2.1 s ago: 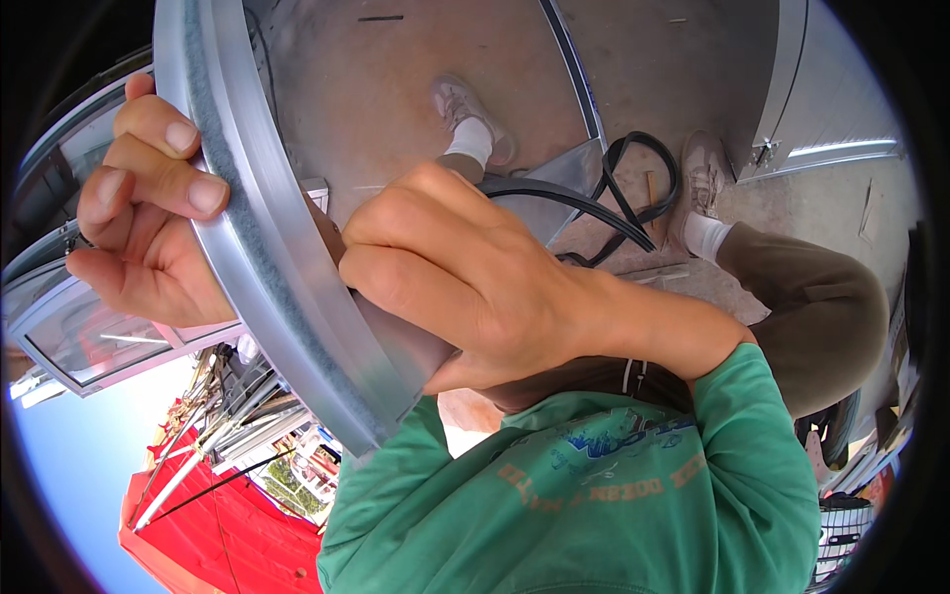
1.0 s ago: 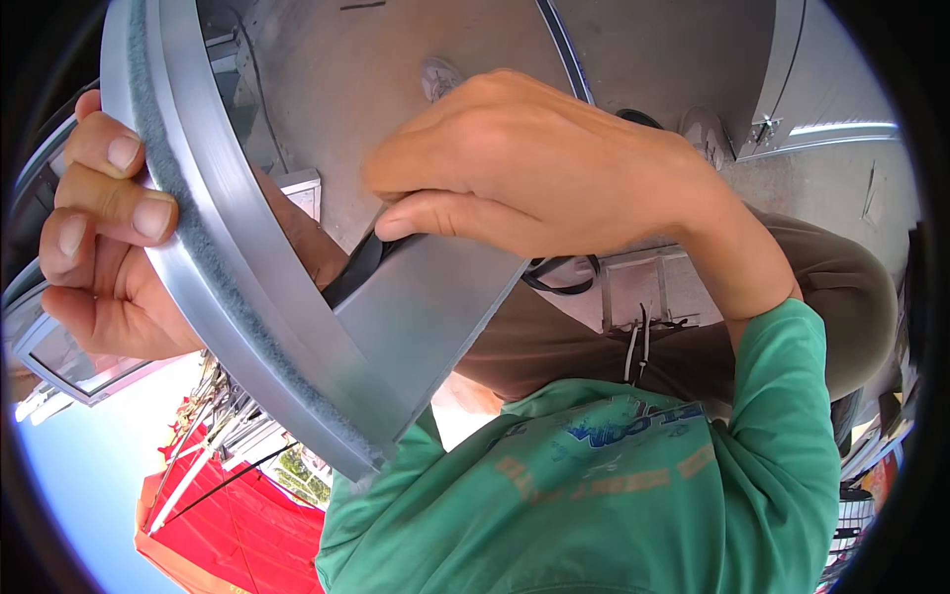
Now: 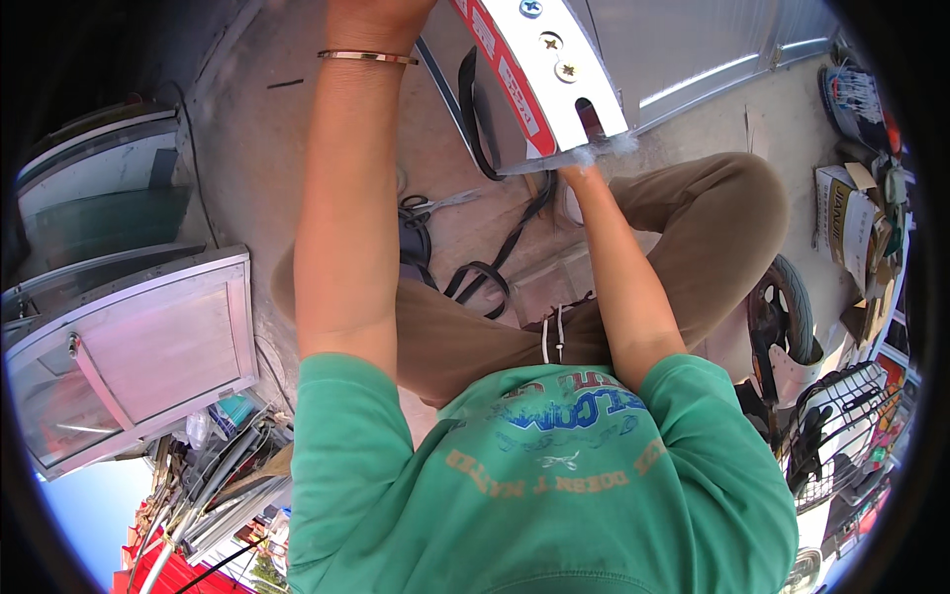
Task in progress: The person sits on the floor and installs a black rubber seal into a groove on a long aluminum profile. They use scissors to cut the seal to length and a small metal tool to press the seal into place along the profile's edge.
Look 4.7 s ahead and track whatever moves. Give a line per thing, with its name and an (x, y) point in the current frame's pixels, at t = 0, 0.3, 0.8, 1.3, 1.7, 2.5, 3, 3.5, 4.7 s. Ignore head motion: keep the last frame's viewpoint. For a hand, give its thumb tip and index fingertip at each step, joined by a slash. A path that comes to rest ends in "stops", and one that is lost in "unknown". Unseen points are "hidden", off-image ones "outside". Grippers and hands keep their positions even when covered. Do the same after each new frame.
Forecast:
aluminum-framed glass window sash: (512, 74) (507, 67) (450, 27) stops
long black rubber seal strip: (497, 267) (504, 255) (543, 282) (455, 217) (489, 208) (468, 229) (432, 214) (431, 277) (478, 191)
black-handled scissors: (433, 205) (433, 205) (433, 205) (433, 205) (433, 205) (433, 205) (433, 205) (441, 200) (504, 249)
right hand: (523, 106)/(530, 113) (544, 134)/(530, 168) (586, 202)/(573, 242) (679, 132)/(666, 148) (589, 129)/(592, 131) (562, 286)/(561, 281) (436, 268)/(433, 256) (429, 210)/(434, 200) (504, 260)/(519, 260)

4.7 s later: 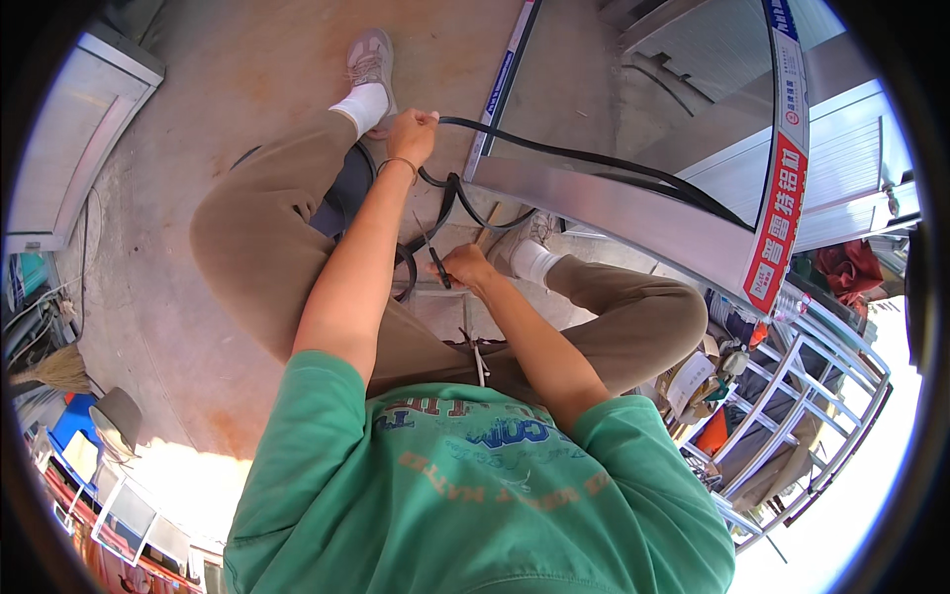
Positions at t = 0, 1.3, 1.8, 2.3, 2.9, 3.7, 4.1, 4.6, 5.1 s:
long black rubber seal strip: (450, 193) (458, 230) (456, 230) (449, 227) (441, 223) (400, 283) (392, 285) (419, 251) (443, 222)
black-handled scissors: (435, 257) (479, 222) (479, 206) (471, 213) (553, 307) (709, 282) (768, 271) (773, 259) (769, 253)
left hand: (441, 113)/(435, 122) (474, 157)/(469, 155) (474, 156)/(469, 156) (461, 162)/(456, 161) (454, 175)/(453, 172) (505, 201)/(506, 197) (475, 151)/(468, 142) (462, 158)/(454, 157) (468, 169)/(464, 168)
right hand: (427, 266)/(442, 274) (469, 205)/(470, 236) (467, 195)/(470, 225) (461, 210)/(469, 244) (567, 312)/(528, 328) (780, 258)/(756, 227) (794, 284)/(778, 254) (790, 283)/(772, 245) (787, 268)/(771, 246)

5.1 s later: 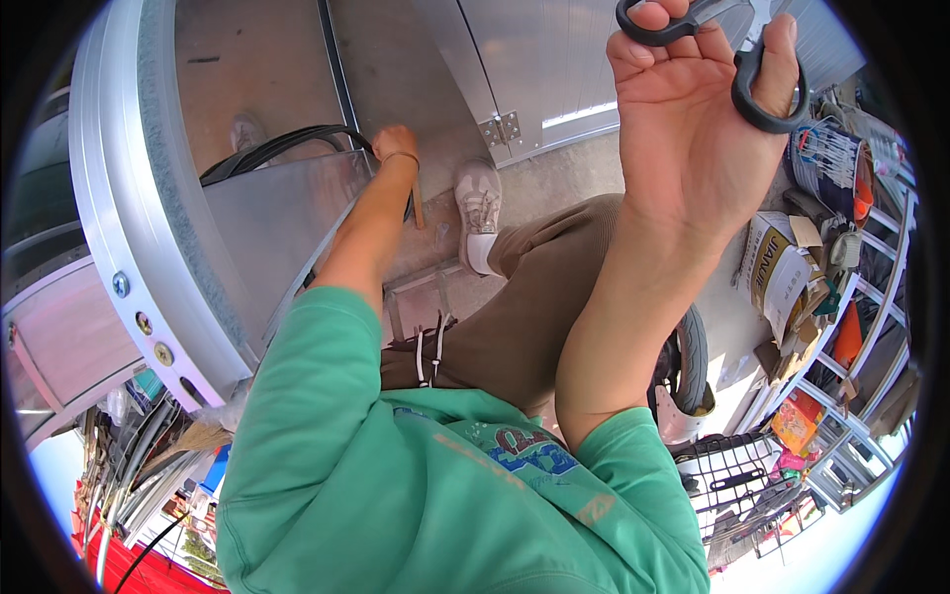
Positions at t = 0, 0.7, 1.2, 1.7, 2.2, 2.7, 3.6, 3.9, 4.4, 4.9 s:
aluminum-framed glass window sash: (237, 119) (237, 119) (237, 119) (237, 119) (237, 119) (182, 99) (414, 17) (454, 25) (454, 20) (455, 15)
long black rubber seal strip: (407, 208) (385, 274) (321, 298) (327, 294) (338, 317) (371, 231) stops
cut length of black rubber seal: (291, 138) (291, 138) (291, 138) (291, 138) (291, 138) (291, 128) (445, 96) (472, 118) stops
cut length of black rubber seal: hidden hidden hidden hidden hidden hidden (308, 152) (305, 144) (299, 130) (317, 146)
black-handled scissors: (735, 30) (620, 288) (408, 334) (378, 313) (304, 291) (314, 266) (327, 236) stops
left hand: (399, 149)/(397, 149) (373, 290)/(367, 281) (310, 264)/(307, 250) (299, 261)/(298, 243) (284, 245)/(304, 245) (327, 164)/(320, 141) (358, 130)/(356, 131) (372, 131)/(369, 127) stops
right hand: (796, 44)/(700, 3) (589, 399)/(526, 296) (404, 375)/(422, 371) (371, 343)/(398, 341) (356, 331)/(351, 307) (430, 93)/(422, 71) (408, 125)/(410, 119) (383, 132)/(384, 123) (389, 149)/(391, 139) (398, 170)/(401, 158)

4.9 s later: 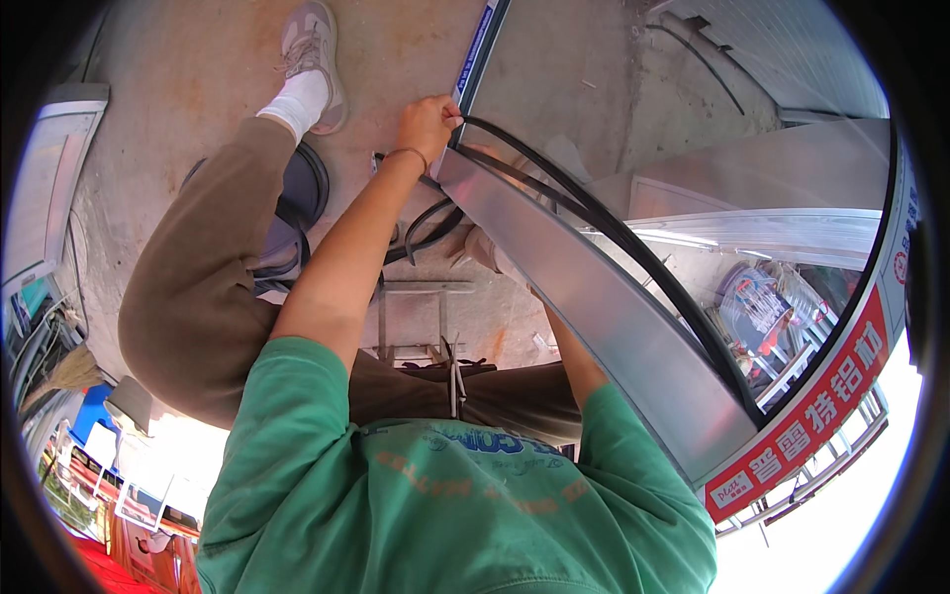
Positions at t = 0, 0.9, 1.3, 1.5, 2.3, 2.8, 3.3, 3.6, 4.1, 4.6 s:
aluminum-framed glass window sash: (690, 171) (687, 182) (686, 186) (687, 188) (673, 142) (694, 158) (666, 192) (669, 198) (679, 162) (687, 194)
cut length of black rubber seal: (623, 233) (619, 236) (617, 231) (617, 204) (628, 188) (659, 225) (637, 219) stops
cut length of black rubber seal: (549, 193) (596, 195) stops
left hand: (460, 119)/(456, 115) (456, 120)/(453, 113) (457, 122)/(457, 113) (455, 131)/(455, 124) (453, 116)/(461, 110) (529, 121)/(529, 112) (439, 225)/(438, 229) (464, 240)/(469, 237) (481, 232)/(483, 231) (425, 257)/(421, 256)
right hand: (467, 182)/(471, 169) (459, 196)/(464, 184) (459, 200)/(465, 187) (457, 198)/(464, 185) (499, 180)/(503, 166) (590, 185)/(579, 159) (855, 366)/(859, 290) unknown

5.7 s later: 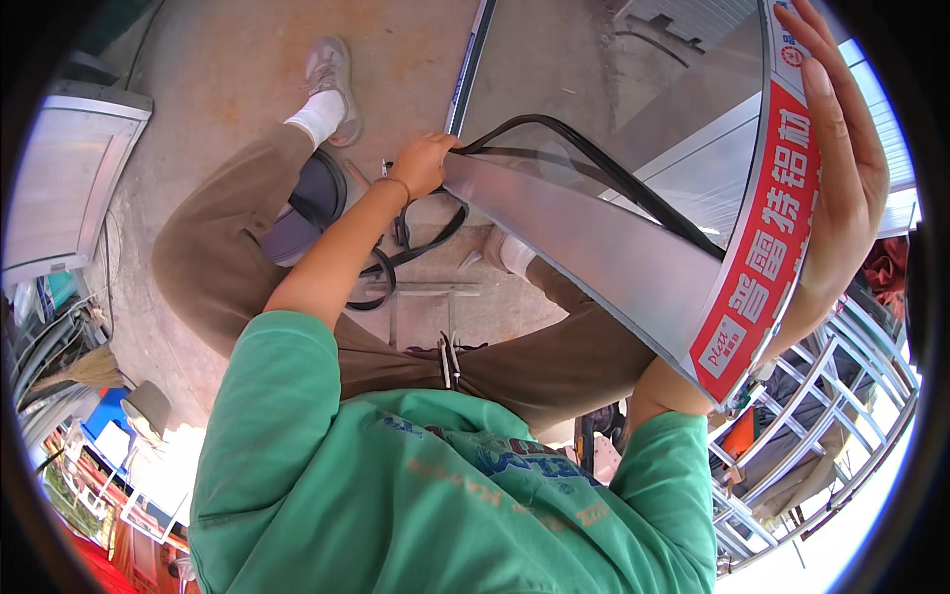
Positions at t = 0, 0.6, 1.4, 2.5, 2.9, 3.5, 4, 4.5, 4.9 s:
aluminum-framed glass window sash: (631, 126) (627, 121) (623, 119) (572, 93) (545, 82) (586, 97) (593, 96) (590, 95) (599, 103)
cut length of black rubber seal: (597, 153) (595, 153) (594, 155) (564, 147) stops
small flat brown pressing tool: (358, 174) (358, 174) (358, 174) (339, 162) (388, 128) (428, 98) (422, 109) (423, 118) (424, 108)
left hand: (449, 166)/(456, 142) (464, 194)/(460, 146) (462, 194)/(457, 146) (369, 167)/(357, 158) (391, 92)/(398, 111) (430, 54)/(436, 79) (412, 66)/(421, 87) (418, 73)/(424, 92) (429, 60)/(430, 85)

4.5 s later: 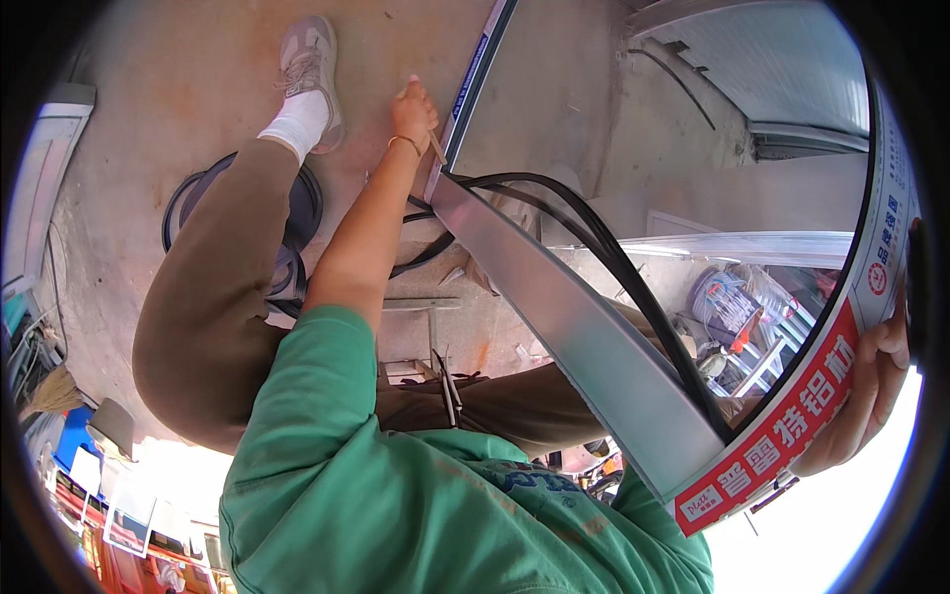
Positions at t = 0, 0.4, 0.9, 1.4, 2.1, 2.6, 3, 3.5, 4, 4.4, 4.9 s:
aluminum-framed glass window sash: (661, 200) (666, 212) (673, 207) (694, 301) (720, 442) (589, 133) (501, 100) (610, 241) (662, 373) (645, 317) (659, 158)
cut length of black rubber seal: (567, 223) (567, 223) (567, 223) (567, 223) (567, 223) (567, 223) (567, 223) (387, 192) (466, 176) (523, 195) hidden
small flat brown pressing tool: (436, 146) (446, 141) (439, 154) (406, 123) (520, 156) (601, 191) (512, 145) hidden hidden hidden hidden
left hand: (412, 69)/(417, 93) (430, 58)/(429, 88) (432, 72)/(434, 99) (390, 27)/(394, 25) unknown

